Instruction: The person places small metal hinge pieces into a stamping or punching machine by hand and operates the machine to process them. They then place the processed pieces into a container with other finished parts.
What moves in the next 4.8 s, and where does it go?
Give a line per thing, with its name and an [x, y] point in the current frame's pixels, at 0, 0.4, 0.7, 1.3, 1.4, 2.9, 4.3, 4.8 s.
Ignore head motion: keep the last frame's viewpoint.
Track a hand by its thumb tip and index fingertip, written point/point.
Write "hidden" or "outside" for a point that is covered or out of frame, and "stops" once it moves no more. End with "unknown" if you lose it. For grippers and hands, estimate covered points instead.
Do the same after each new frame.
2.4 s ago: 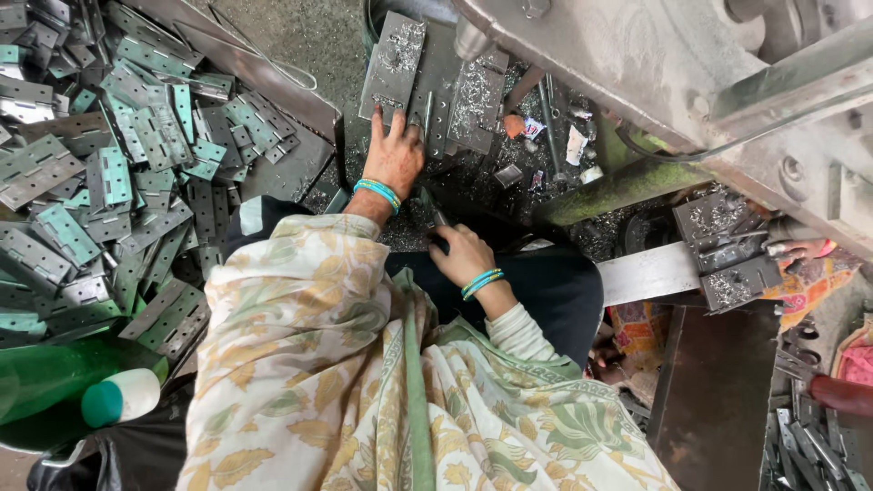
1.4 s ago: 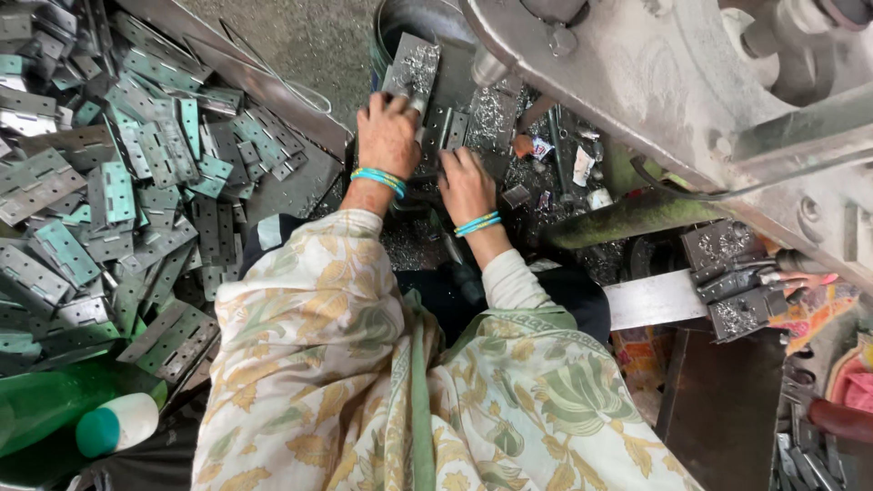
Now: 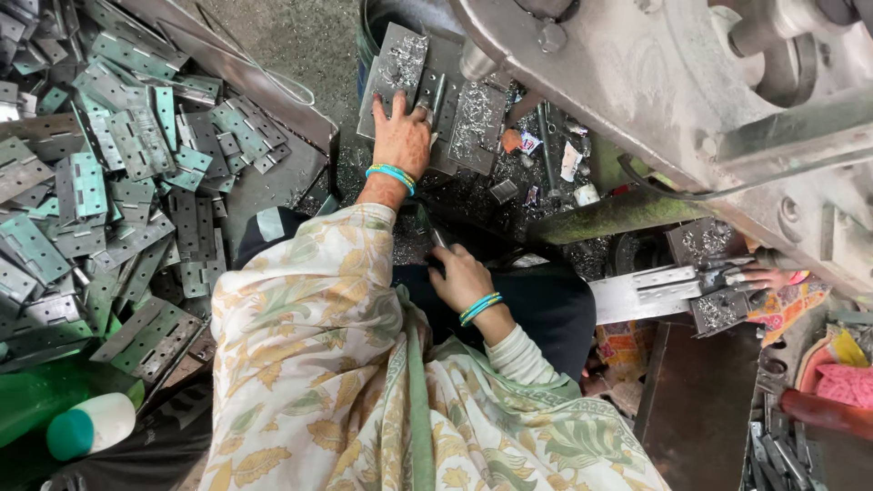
metal lever with black grip: [435, 235] [425, 241] [423, 246] [422, 254] [426, 253] [421, 220] [422, 253] [421, 250]
steel hinge: [438, 104] [436, 92] [436, 87] [443, 75] [444, 71] [438, 72] [445, 35] [448, 21]
steel hinge: hidden hidden hidden hidden hidden [338, 156] [433, 92] [437, 82]
left hand: [422, 134]/[423, 119] [424, 131]/[423, 118] [425, 112]/[425, 102] [431, 121]/[426, 109] [437, 124]/[432, 107] [308, 140]/[320, 103] [421, 141]/[416, 131] [420, 131]/[420, 118]
right hand: [431, 273]/[433, 256] [424, 286]/[426, 267] [421, 285]/[423, 265] [419, 289]/[419, 272] [418, 292]/[418, 275] [423, 264]/[426, 248] [416, 291]/[414, 273] [418, 286]/[422, 270]

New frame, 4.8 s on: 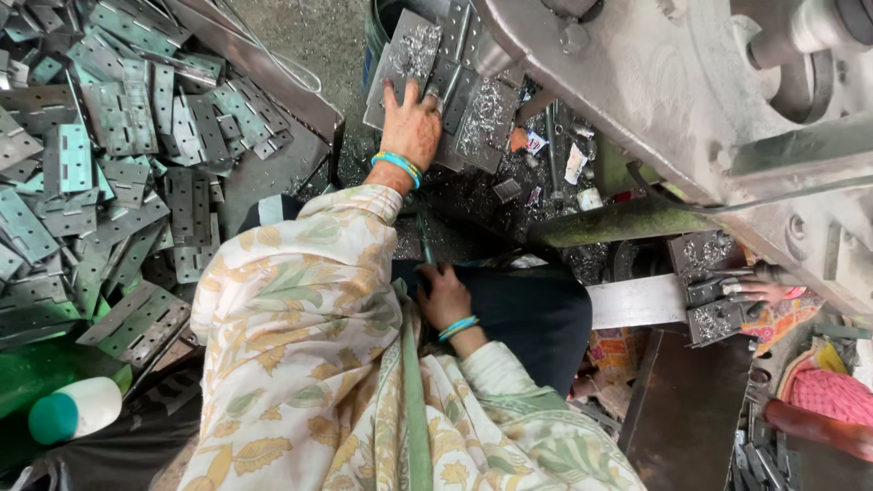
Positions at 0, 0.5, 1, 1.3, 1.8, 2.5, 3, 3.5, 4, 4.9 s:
metal lever with black grip: [426, 245] [422, 243] [424, 241] [433, 238] [445, 223] [441, 226] [441, 226] [441, 226] [432, 231] [438, 220]
steel hinge: [453, 74] [451, 74] [458, 60] [456, 69] [444, 122] [470, 144] [483, 118] [439, 104] [443, 86] [454, 61]
left hand: [432, 123]/[433, 110] [432, 104]/[431, 94] [442, 104]/[441, 83] [440, 102]/[440, 85] [426, 165]/[424, 148] [441, 129]/[442, 122] [446, 106]/[452, 88] [431, 142]/[423, 127] [428, 124]/[428, 106] [434, 88]/[435, 80]
right hand: [420, 282]/[425, 265] [417, 283]/[418, 266] [417, 280]/[420, 263] [425, 275]/[430, 257] [434, 257]/[435, 243] [482, 181]/[502, 153] [498, 155]/[504, 142] [438, 220]/[448, 181] [423, 271]/[428, 248] [433, 258]/[437, 242]

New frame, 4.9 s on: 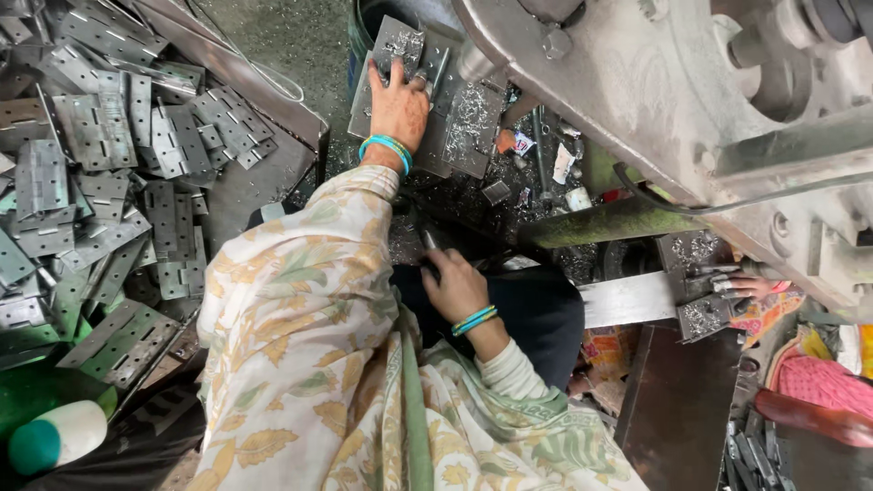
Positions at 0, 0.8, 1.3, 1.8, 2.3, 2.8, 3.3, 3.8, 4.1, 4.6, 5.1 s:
metal lever with black grip: [428, 237] [417, 268] [403, 235] [398, 226] [413, 232] [424, 236] [421, 233] [420, 253] [423, 238] stops
steel hinge: [438, 76] [453, 79] [433, 74] [433, 74] [433, 74] [433, 74] [435, 64] [442, 53] [441, 51] [443, 51] [446, 38]
steel hinge: hidden hidden hidden [186, 127] [204, 162] [412, 133] [419, 121] [428, 111] [427, 110] [429, 107] [434, 91]
left hand: [418, 104]/[419, 95] [435, 119]/[434, 109] [292, 141]/[279, 118] [201, 153]/[192, 140] [182, 182]/[152, 152] [387, 132]/[381, 99] [418, 166]/[405, 141] [416, 152]/[410, 138] [416, 151]/[409, 139] [420, 140]/[416, 131] [418, 125]/[417, 122]
right hand: [425, 275]/[428, 258] [418, 303]/[418, 283] [418, 271]/[419, 251] [416, 267]/[415, 247] [421, 272]/[422, 252] [422, 276]/[426, 251] [415, 279]/[421, 253] [414, 292]/[416, 273] [422, 277]/[427, 260] stops

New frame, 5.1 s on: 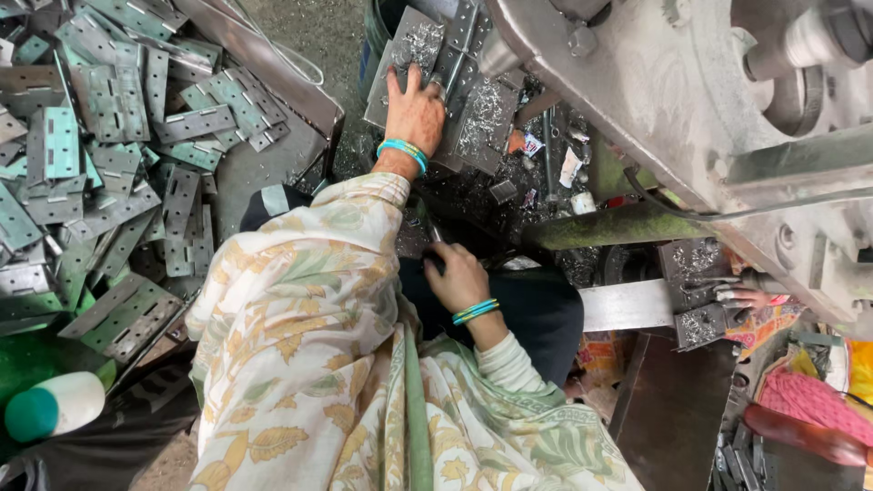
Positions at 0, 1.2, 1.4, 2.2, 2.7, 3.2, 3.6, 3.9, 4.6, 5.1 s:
metal lever with black grip: [432, 229] [430, 227] [433, 225] [439, 230] [439, 230] [426, 243] [421, 244] [429, 228] [421, 245] [406, 212]
steel hinge: [452, 78] [444, 100] [433, 129] [484, 149] [439, 105] [444, 99] [446, 82] [446, 76] [458, 55] [449, 49]
left hand: [434, 111]/[433, 108] [429, 144]/[423, 129] [415, 174]/[410, 165] [450, 139]/[448, 130] [434, 154]/[426, 120] [427, 133]/[427, 113] [429, 117]/[429, 102] [433, 102]/[431, 93] [446, 103]/[439, 83] [280, 107]/[265, 80]
right hand: [429, 265]/[433, 250] [423, 267]/[428, 253] [423, 263]/[427, 249] [486, 167]/[499, 147] [444, 179]/[448, 151] [412, 282]/[414, 257] [413, 278]/[413, 260] [427, 270]/[430, 252] [415, 281]/[415, 263] [417, 253]/[418, 235]

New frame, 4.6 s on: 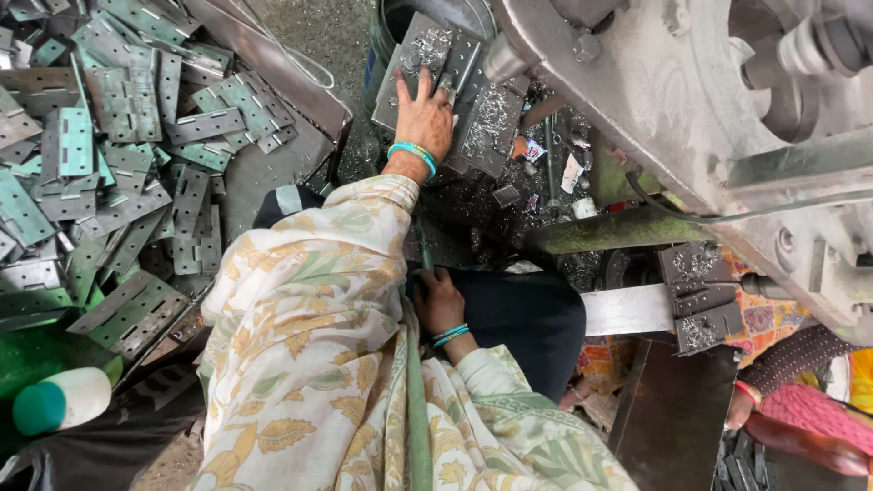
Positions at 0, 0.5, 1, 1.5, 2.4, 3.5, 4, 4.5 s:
metal lever with black grip: [424, 252] [412, 219] [415, 213] [418, 213] [417, 212] [421, 215] [423, 217] [429, 217]
steel hinge: [205, 125] [205, 125] [206, 114] [206, 104] [226, 128] [300, 145] [309, 141] [297, 148]
left hand: [452, 116]/[445, 97] [293, 115]/[280, 89] [216, 119]/[211, 105] [207, 123]/[197, 105] [213, 129]/[204, 111] [294, 171]/[286, 143] [286, 172]/[295, 139] [272, 144]/[246, 99]
right hand: [417, 288]/[418, 270] [421, 260]/[422, 243] stops

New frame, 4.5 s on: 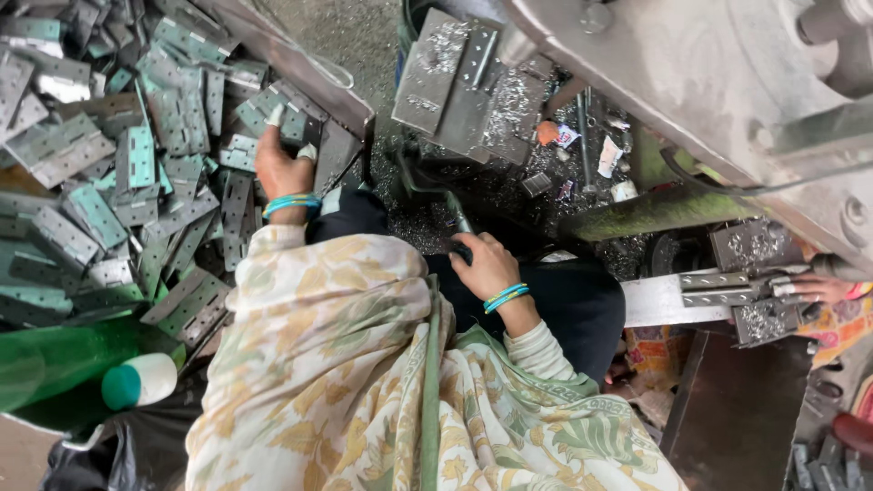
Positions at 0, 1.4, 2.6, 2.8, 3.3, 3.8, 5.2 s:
metal lever with black grip: [457, 213] [461, 220] [449, 237] [454, 228] [452, 228] [452, 237] [444, 242]
steel hinge: [480, 59] [480, 52] [480, 29] [485, 26] [490, 26] [490, 22] hidden
steel hinge: [331, 154] [466, 104] [463, 88] [468, 83] [471, 78] [472, 82] [473, 55]
left hand: [309, 152]/[283, 112] [450, 133]/[451, 119] [453, 116]/[453, 107] [456, 118]/[454, 109] [462, 120]/[457, 105] [457, 118]/[459, 104] [464, 103]/[461, 79]
right hand: [452, 256]/[455, 238] [451, 260]/[452, 235] [442, 269]/[445, 255] [446, 264]/[452, 249] [447, 264]/[451, 254] [444, 274]/[446, 256] [440, 278]/[440, 261]

